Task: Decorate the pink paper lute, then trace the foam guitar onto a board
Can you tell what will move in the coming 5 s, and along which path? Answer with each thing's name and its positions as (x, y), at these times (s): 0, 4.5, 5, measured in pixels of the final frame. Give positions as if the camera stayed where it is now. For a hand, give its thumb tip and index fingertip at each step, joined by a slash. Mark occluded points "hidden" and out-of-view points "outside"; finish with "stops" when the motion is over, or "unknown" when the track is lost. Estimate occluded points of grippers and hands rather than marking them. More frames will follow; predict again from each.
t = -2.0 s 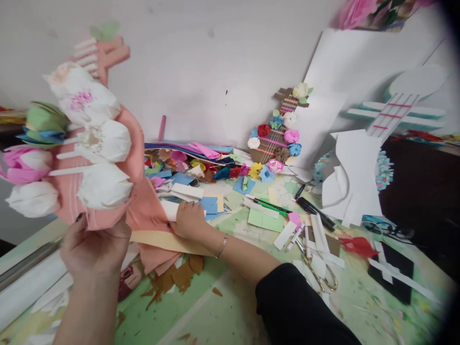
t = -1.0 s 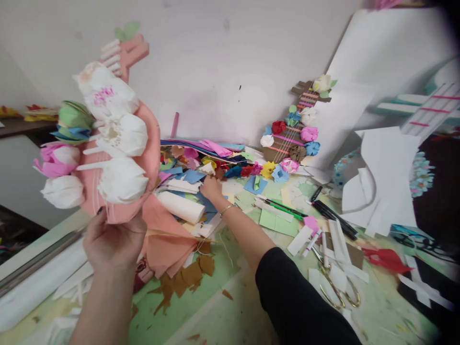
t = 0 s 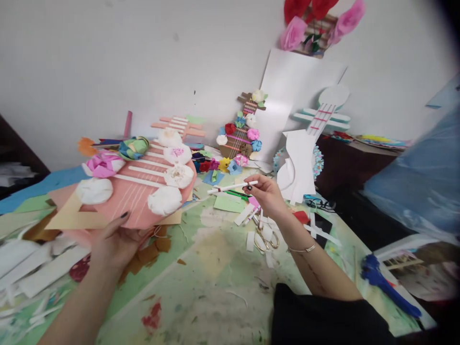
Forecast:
pink paper lute with flowers: (144, 177) (228, 217) (228, 217)
bright pink folded paper strip: hidden (106, 173) (101, 163)
left hand: (132, 217)/(127, 201) (97, 196)/(98, 193) (110, 179)/(102, 184)

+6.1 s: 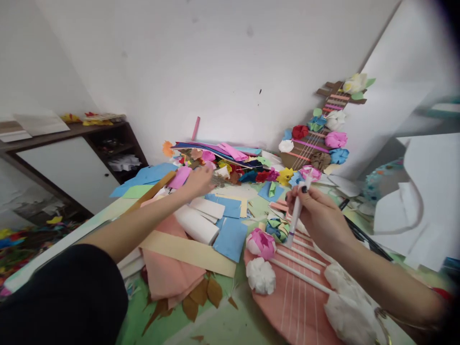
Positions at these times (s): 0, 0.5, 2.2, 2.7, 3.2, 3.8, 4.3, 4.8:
white marker with red band and yellow tip: (295, 215) (301, 204) (324, 191) (420, 237) (365, 252) (361, 240) outside outside
white marker with purple band: (302, 199) (308, 199) (330, 197) (414, 253) hidden hidden hidden hidden
white marker: hidden hidden hidden (201, 181) (230, 175) hidden hidden (238, 270)
bright pink folded paper strip: (180, 177) (187, 175) (196, 176) (195, 179) stops
left hand: (219, 188)/(215, 178) (191, 186)/(186, 180) (196, 190)/(195, 186) (208, 182)/(205, 178) (232, 163)/(228, 170) (259, 204)/(252, 202) (349, 303)/(356, 318) (252, 316)/(232, 335)
right hand: (296, 188)/(294, 198) (304, 182)/(304, 186) (305, 196)/(308, 199) (390, 230)/(391, 216) (352, 235)/(346, 226) (354, 243)/(330, 237) outside outside

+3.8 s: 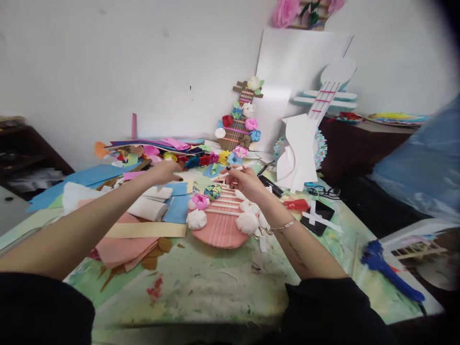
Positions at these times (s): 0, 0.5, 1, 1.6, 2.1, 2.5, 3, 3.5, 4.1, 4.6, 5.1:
pink paper lute with flowers: (223, 213) (223, 213) (223, 213) (223, 204) (210, 201) stops
white marker with red band and yellow tip: (234, 171) (256, 189) (307, 194) (271, 199) (259, 222) (248, 232) (247, 230) (245, 232) (243, 233) (240, 235) (245, 232)
left hand: (189, 173)/(186, 173) (223, 198)/(228, 205) (183, 233)/(170, 248) (214, 221)/(211, 216) (194, 224)/(189, 212) (194, 223)/(191, 213) stops
right hand: (228, 172)/(223, 175) (243, 183)/(243, 195) (301, 187)/(294, 189) (266, 200)/(264, 200) (248, 225)/(244, 221) (239, 234)/(235, 232) (238, 231)/(234, 229) (237, 235)/(232, 233) (235, 236)/(230, 233) (232, 238)/(228, 234) (236, 233)/(231, 229)

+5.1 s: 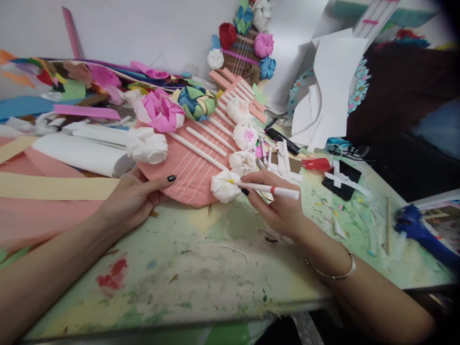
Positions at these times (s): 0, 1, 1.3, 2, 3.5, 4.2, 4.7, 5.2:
white marker with red band and yellow tip: (266, 189) (265, 183) (269, 183) (264, 186) (253, 196) (259, 189) (263, 186) (256, 185)
right hand: (248, 192)/(241, 185) (254, 186)/(247, 183) (254, 187)/(249, 185) (253, 190)/(248, 190) (244, 199)/(233, 192) (251, 192)/(246, 192) (253, 189)/(247, 183) (249, 188)/(242, 182)

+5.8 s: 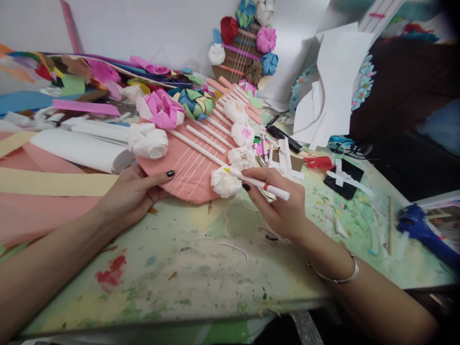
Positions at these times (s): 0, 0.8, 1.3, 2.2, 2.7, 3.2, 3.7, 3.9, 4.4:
white marker with red band and yellow tip: (258, 184) (255, 189) (266, 187) (262, 185) (274, 184) (271, 187) (277, 191) (273, 193) (270, 197)
right hand: (251, 186)/(243, 178) (250, 190)/(245, 185) (259, 186)/(257, 188) (256, 185)/(254, 185) (264, 182)/(262, 185) (269, 186)/(264, 191) (271, 189)/(268, 195) (266, 192)/(264, 199) (264, 196)/(260, 203)

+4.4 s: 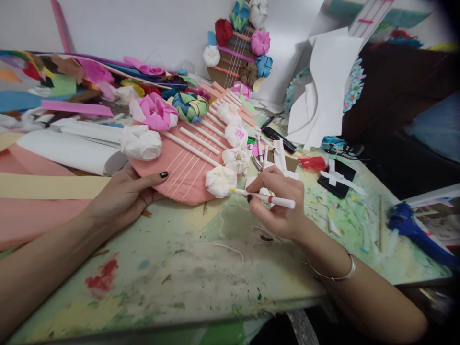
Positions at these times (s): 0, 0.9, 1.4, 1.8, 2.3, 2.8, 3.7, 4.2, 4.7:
white marker with red band and yellow tip: (263, 197) (273, 192) (268, 192) (259, 195) (261, 198) (258, 197) (247, 192) (254, 190) (251, 195)
right hand: (258, 196)/(254, 203) (264, 190)/(263, 196) (259, 191)/(257, 195) (252, 194)/(250, 199) (254, 197)/(250, 202) (249, 195)/(245, 198) (242, 193)/(238, 191) (247, 190)/(243, 188) (243, 193)/(241, 194)

